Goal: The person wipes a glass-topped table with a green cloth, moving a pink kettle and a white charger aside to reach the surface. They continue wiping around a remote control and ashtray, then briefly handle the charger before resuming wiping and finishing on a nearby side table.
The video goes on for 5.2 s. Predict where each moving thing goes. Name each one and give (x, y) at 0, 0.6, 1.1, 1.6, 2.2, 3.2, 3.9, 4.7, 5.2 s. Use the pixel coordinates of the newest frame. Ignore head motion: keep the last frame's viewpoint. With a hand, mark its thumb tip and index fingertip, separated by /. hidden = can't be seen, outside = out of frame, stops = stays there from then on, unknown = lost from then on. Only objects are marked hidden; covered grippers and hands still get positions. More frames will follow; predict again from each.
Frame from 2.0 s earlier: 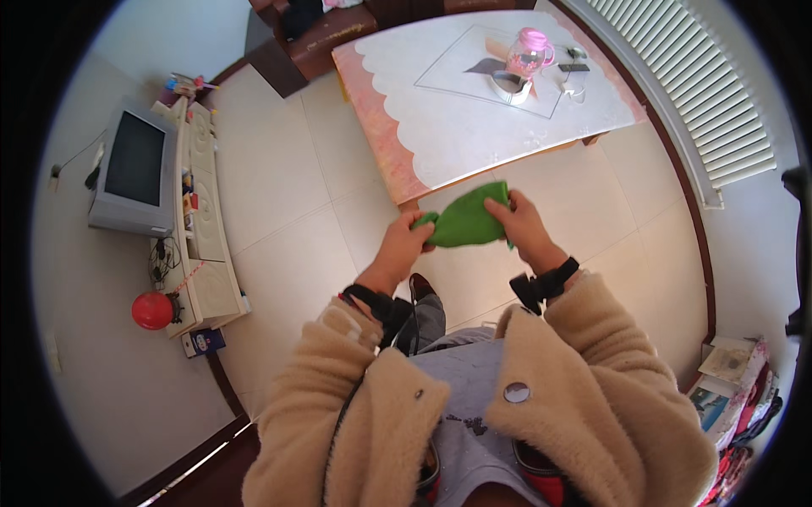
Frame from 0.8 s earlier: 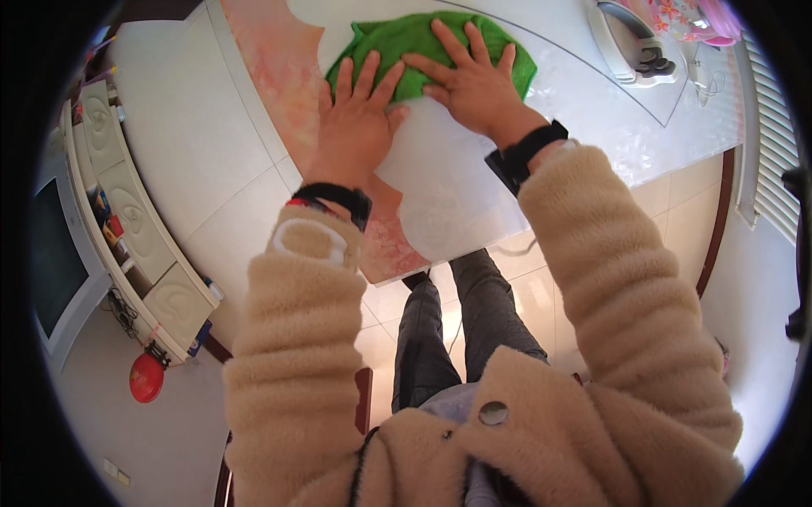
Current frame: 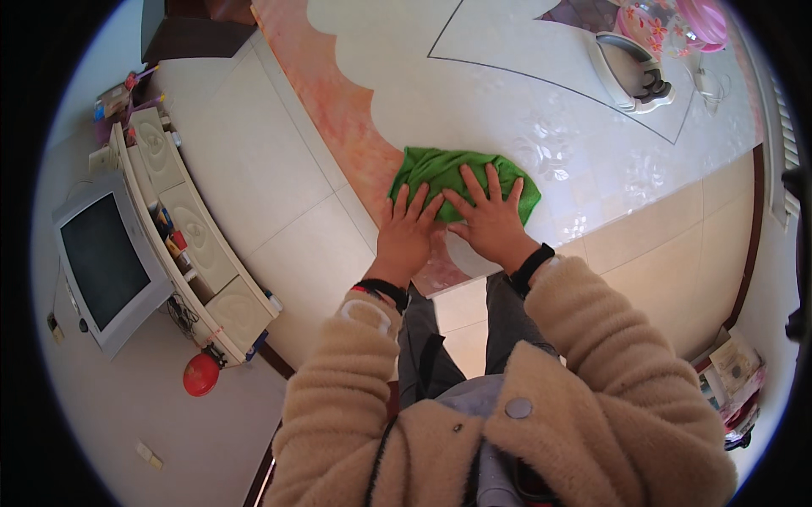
green cloth: (462, 181) (458, 162) (371, 122) (536, 166) (354, 77) outside outside (312, 41) outside
left hand: (440, 231)/(440, 197) (344, 237)/(347, 210) (291, 202)/(295, 175) (392, 134)/(421, 98) (318, 95)/(349, 64) outside outside (289, 55)/(311, 30) outside
right hand: (451, 226)/(449, 192) (426, 177)/(475, 147) (338, 145)/(356, 112) (515, 168)/(550, 169) (319, 102)/(342, 77) outside outside (285, 60)/(309, 32) outside

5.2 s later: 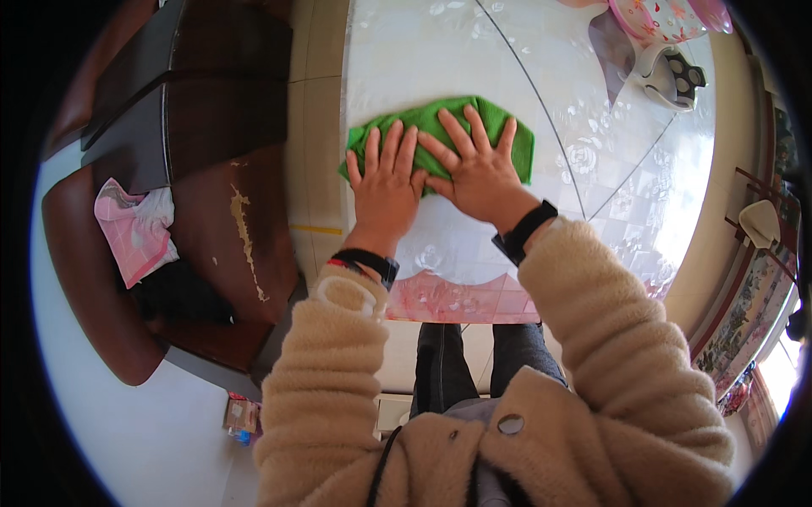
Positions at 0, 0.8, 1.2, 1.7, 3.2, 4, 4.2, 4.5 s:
green cloth: (439, 143) (488, 131) (531, 282) (596, 133) (550, 249) (670, 158) (656, 185) (599, 254)
left hand: (420, 171)/(410, 129) (456, 154)/(457, 113) (512, 309)/(518, 275) (573, 147)/(587, 111) (520, 268)/(540, 235) (655, 151)/(671, 135) (639, 182)/(657, 165) (575, 262)/(601, 242)
right hand: (427, 178)/(421, 133) (470, 163)/(477, 118) (522, 313)/(529, 280) (580, 157)/(594, 118) (531, 277)/(551, 241) (660, 165)/(674, 144) (645, 193)/(660, 174) (580, 272)/(604, 249)

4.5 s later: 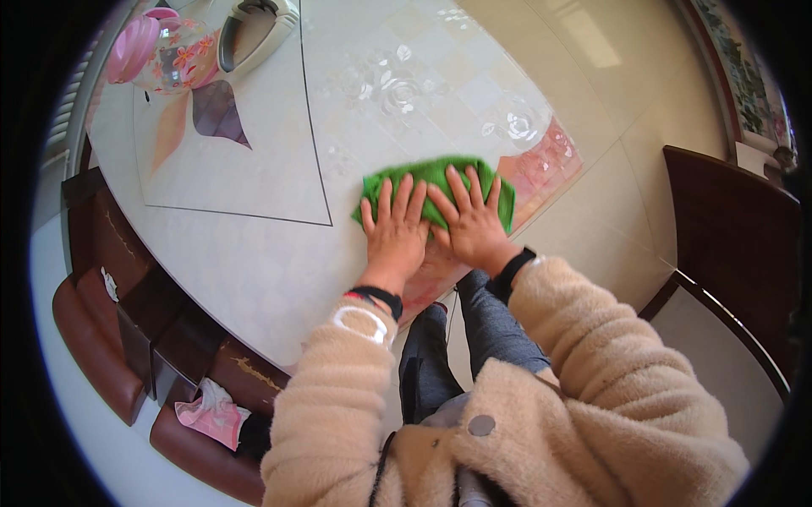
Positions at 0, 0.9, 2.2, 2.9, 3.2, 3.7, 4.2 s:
green cloth: (435, 194) (469, 64) (315, 313) (472, 148) (413, 209) (335, 325) (282, 299)
left hand: (423, 224)/(420, 185) (456, 84)/(460, 47) (330, 341)/(300, 335) (471, 168)/(475, 134) (409, 231)/(407, 198) (346, 349)/(326, 330) (301, 320)/(273, 303)
right hand: (433, 229)/(429, 187) (464, 86)/(467, 49) (328, 349)/(300, 333) (479, 174)/(485, 138) (426, 235)/(420, 197) (351, 349)/(331, 326) (296, 326)/(273, 305)

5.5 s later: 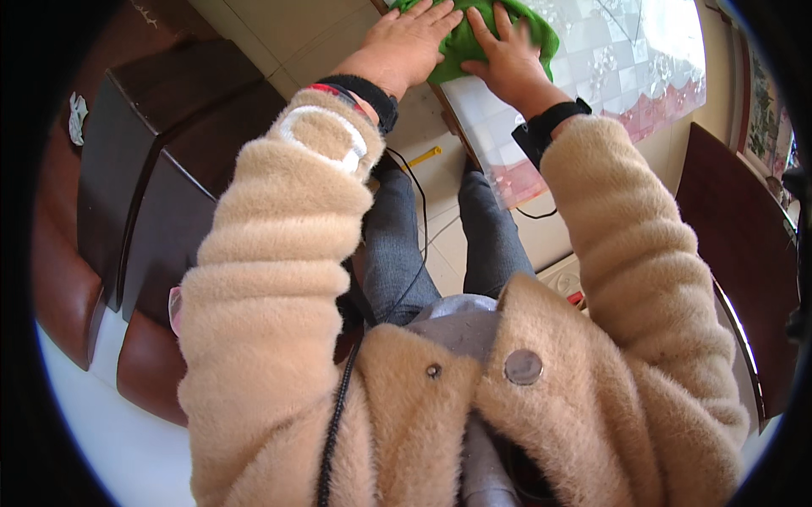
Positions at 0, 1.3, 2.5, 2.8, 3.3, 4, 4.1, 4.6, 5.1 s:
green cloth: (480, 32) outside outside outside hidden hidden hidden hidden outside
left hand: (435, 57)/(451, 14) outside outside outside unknown
right hand: (467, 69)/(472, 18) outside outside outside unknown

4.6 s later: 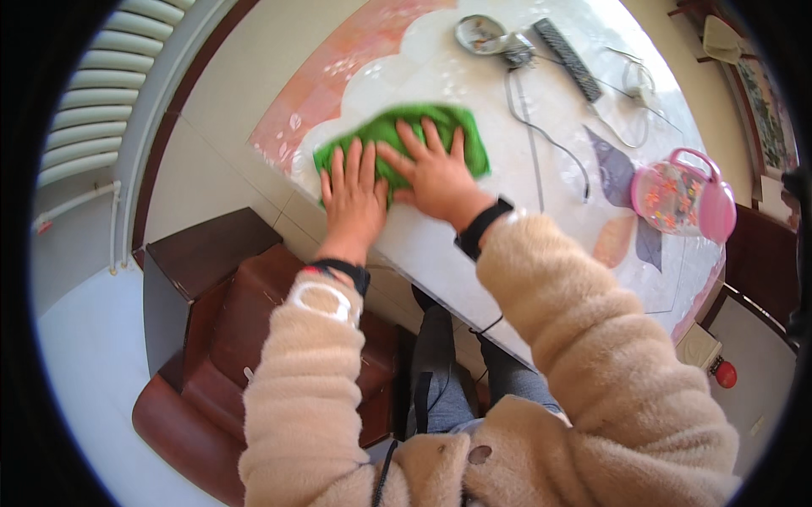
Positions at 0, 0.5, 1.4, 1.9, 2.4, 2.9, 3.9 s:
green cloth: (402, 148) (541, 280) (565, 258) (577, 246) (580, 249) stops
clear floral kettle with pink lid: (683, 199) (683, 199) (683, 199) (685, 194) (694, 205) (702, 301) (664, 366)
left hand: (382, 183)/(371, 145) (517, 295)/(535, 264) unknown
right hand: (397, 194)/(381, 148) (526, 310)/(546, 272) (679, 227)/(688, 212) (669, 226)/(718, 191) (671, 217)/(723, 209) (690, 305)/(717, 324) (655, 378)/(663, 399)

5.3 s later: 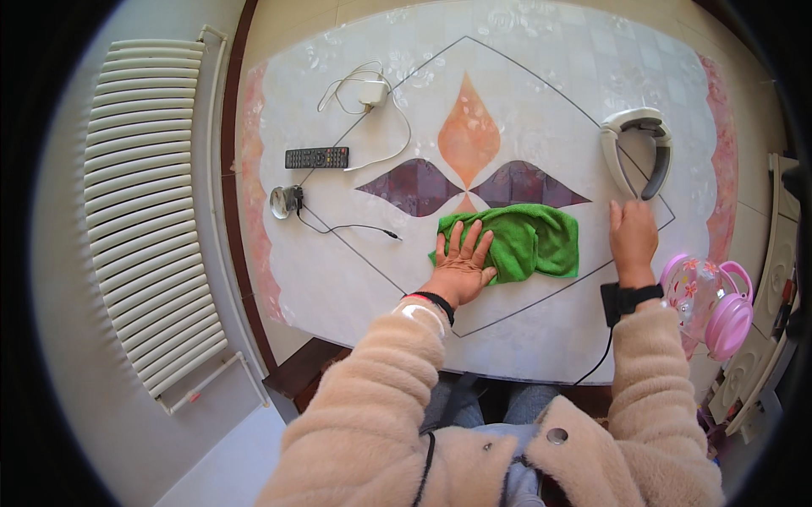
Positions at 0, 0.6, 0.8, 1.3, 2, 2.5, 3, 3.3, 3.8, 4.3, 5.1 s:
green cloth: (507, 243) (511, 243) (506, 234) (512, 161) (507, 128) (506, 285) (489, 108) (423, 147) (441, 213) stops
white charger with cable: (372, 93) (372, 93) (372, 93) (376, 91) (357, 167) (339, 255) (347, 298) (346, 297) (333, 310) (329, 372) (303, 453)
left hand: (492, 275)/(488, 233) (474, 266)/(488, 236) (426, 191)/(424, 172) (397, 97)/(364, 83) (373, 180)/(365, 157) (343, 262)/(348, 238) (359, 313)/(348, 289) (359, 310)/(350, 287) (359, 320)/(346, 289) (367, 372)/(357, 340) (333, 453)/(304, 403)
right hand: (608, 209)/(618, 209) (483, 269)/(493, 228) (483, 252)/(495, 211) (486, 178)/(499, 133) (491, 149)/(486, 111) (507, 303)/(493, 271) (464, 115)/(471, 79) (415, 173)/(400, 143) (378, 285)/(385, 281) (346, 332)/(356, 342) (524, 401)/(503, 398)

